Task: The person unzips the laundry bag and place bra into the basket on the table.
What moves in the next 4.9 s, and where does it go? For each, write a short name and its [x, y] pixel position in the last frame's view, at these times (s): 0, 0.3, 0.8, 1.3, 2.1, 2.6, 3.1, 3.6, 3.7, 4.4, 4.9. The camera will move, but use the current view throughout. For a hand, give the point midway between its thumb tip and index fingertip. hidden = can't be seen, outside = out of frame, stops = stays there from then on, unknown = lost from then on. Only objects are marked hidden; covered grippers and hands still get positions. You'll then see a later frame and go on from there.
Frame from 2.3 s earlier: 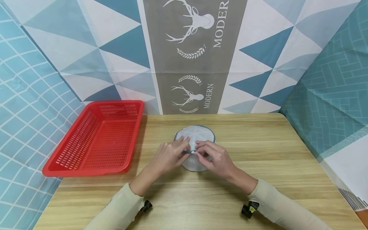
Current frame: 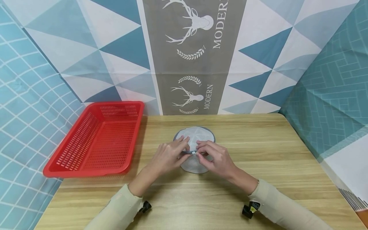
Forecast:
left hand: [186, 154] [183, 155] [183, 152] [187, 150] [187, 152] [186, 149] [186, 148] [186, 149] [185, 151] [187, 149] [185, 145]

